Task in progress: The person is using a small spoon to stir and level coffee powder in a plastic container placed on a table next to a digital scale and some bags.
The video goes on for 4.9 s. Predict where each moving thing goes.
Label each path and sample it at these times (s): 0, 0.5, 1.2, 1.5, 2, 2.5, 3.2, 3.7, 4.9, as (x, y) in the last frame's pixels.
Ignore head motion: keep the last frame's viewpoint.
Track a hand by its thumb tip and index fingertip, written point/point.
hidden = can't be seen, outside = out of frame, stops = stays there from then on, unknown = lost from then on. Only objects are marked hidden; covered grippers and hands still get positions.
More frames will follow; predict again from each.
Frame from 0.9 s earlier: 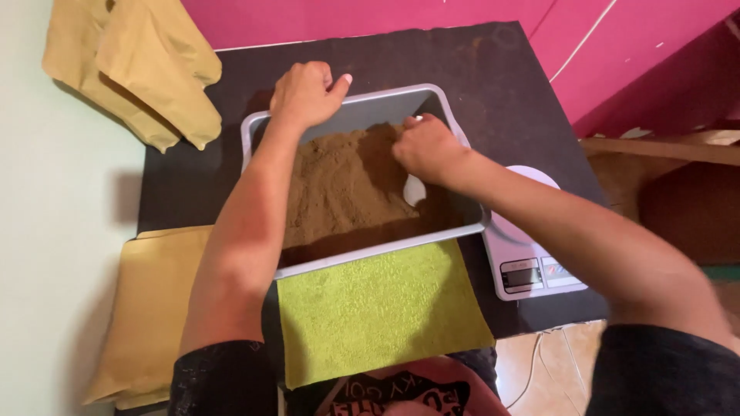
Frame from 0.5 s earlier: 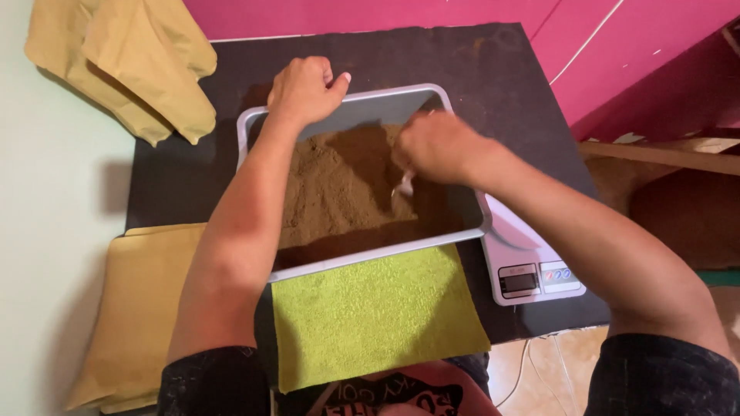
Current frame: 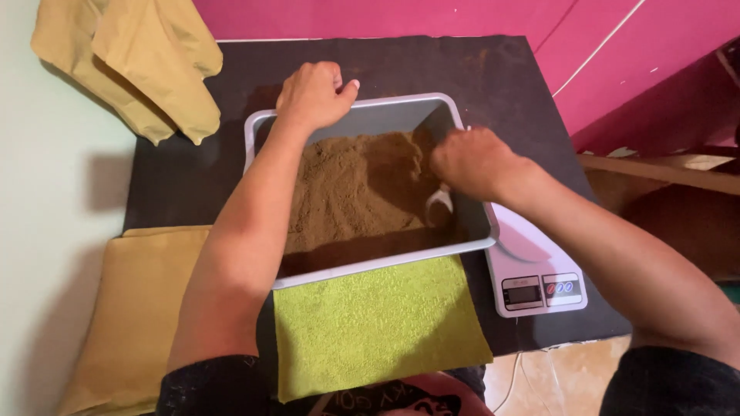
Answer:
small white plastic spoon: (441, 199) (426, 141) (420, 159) (415, 160) (428, 122) (414, 130) (411, 125) (401, 125) (351, 138)
left hand: (353, 83)/(336, 96) (352, 82)/(334, 96) (350, 82)/(331, 98) (351, 80)/(331, 97) (356, 77)/(341, 100) (361, 82)/(343, 101) (359, 82)/(337, 104) (358, 82)/(335, 104) (335, 55)/(324, 78)
right hand: (454, 168)/(456, 169) (437, 132)/(438, 135) (435, 140)/(434, 147) (422, 142)/(423, 144) (450, 102)/(450, 108) (422, 116)/(424, 117) (426, 114)/(429, 120) (414, 114)/(417, 116) (360, 138)/(368, 144)

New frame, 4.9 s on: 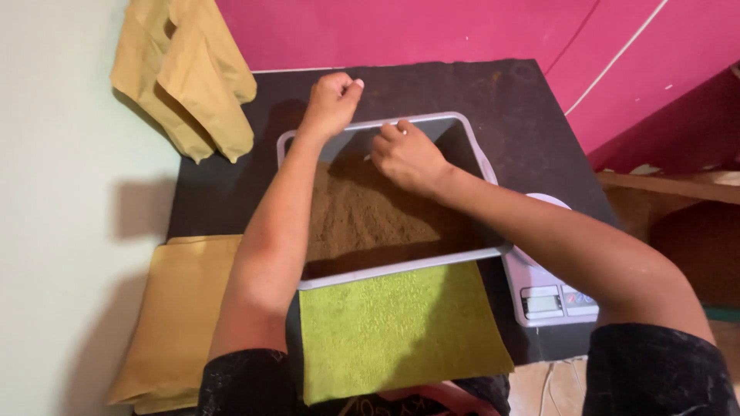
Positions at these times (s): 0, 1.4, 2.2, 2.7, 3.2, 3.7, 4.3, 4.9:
small white plastic spoon: (372, 155) (312, 169) (329, 204) (325, 158) (339, 160) (394, 152) (425, 142) (304, 146)
left hand: (359, 81)/(348, 102) (339, 67)/(338, 88) (338, 69)/(338, 87) (337, 68)/(336, 88) (336, 67)/(336, 86) (335, 70)/(334, 88) (334, 73)/(333, 91) (330, 64)/(330, 83)
right hand: (380, 155)/(388, 160) (318, 165)/(323, 169) (347, 194)/(345, 192) (337, 143)/(333, 141) (355, 147)/(354, 147) (401, 162)/(411, 143) (444, 126)/(442, 131) (324, 142)/(320, 142)

